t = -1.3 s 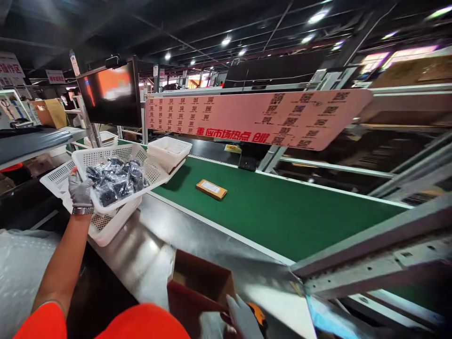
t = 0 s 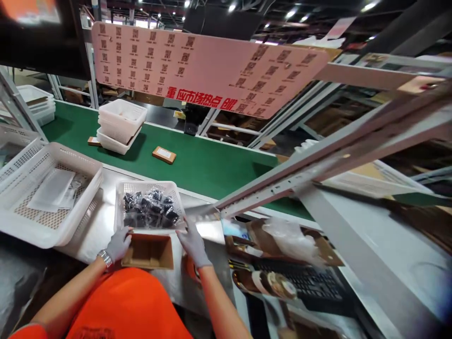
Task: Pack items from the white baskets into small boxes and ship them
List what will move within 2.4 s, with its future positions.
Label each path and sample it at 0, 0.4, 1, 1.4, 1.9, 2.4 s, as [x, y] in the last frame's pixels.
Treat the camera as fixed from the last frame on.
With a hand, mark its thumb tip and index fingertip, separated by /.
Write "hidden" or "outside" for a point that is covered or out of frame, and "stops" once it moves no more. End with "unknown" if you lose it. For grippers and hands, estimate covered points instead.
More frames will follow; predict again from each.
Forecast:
small brown cardboard box: [148, 251] [153, 254] [159, 252] [156, 249] [147, 250] [148, 249]
bunch of bagged black parts: [150, 209] [150, 209] [148, 210] [169, 205] [152, 247] [143, 249]
left hand: [130, 237]/[134, 230] [136, 234]/[141, 236] [138, 234]/[144, 235] stops

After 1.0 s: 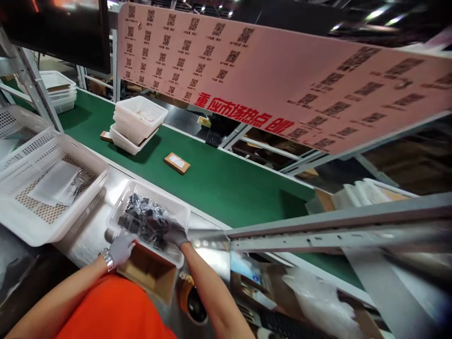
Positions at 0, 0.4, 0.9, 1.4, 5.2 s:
small brown cardboard box: [150, 270] [149, 267] [139, 265] [139, 264] [141, 279]
bunch of bagged black parts: [148, 220] [171, 225] [144, 265] [134, 263] [145, 276]
left hand: [132, 244]/[139, 247] [133, 242]/[139, 245] [134, 241]/[139, 245] [135, 242]/[139, 244] [139, 263]/[137, 271]
right hand: [165, 236]/[162, 224] [178, 239]/[181, 225] [151, 285]/[146, 269] [131, 271]/[130, 253] [154, 288]/[152, 282]

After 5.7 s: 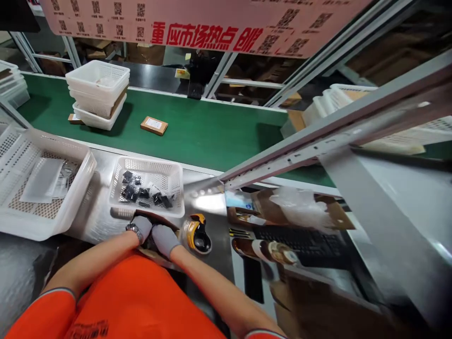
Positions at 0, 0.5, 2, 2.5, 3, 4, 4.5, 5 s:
small brown cardboard box: [153, 237] [155, 236] [162, 241] [155, 239] [148, 237] [151, 241] [153, 246] [153, 238]
bunch of bagged black parts: [155, 237] [157, 237] [157, 237] [157, 237] [146, 233] [151, 236] [151, 245] [151, 235]
bunch of bagged black parts: [141, 192] [141, 192] hidden hidden [146, 228] [150, 234] [151, 241] [151, 233]

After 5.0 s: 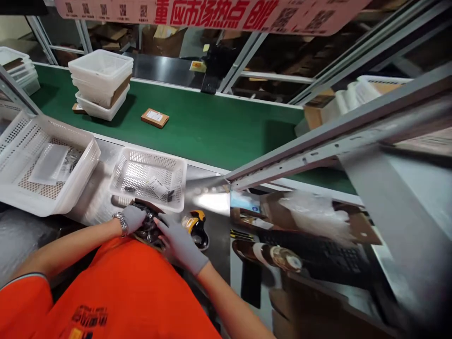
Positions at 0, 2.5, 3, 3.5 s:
small brown cardboard box: [150, 226] [166, 203] [160, 175] [156, 166]
bunch of bagged black parts: [148, 224] hidden hidden [147, 185]
left hand: [143, 224]/[142, 218] [165, 185]/[167, 186] [141, 158]/[148, 160] [132, 177]/[131, 172]
right hand: [164, 235]/[151, 220] [206, 213]/[202, 189] unknown

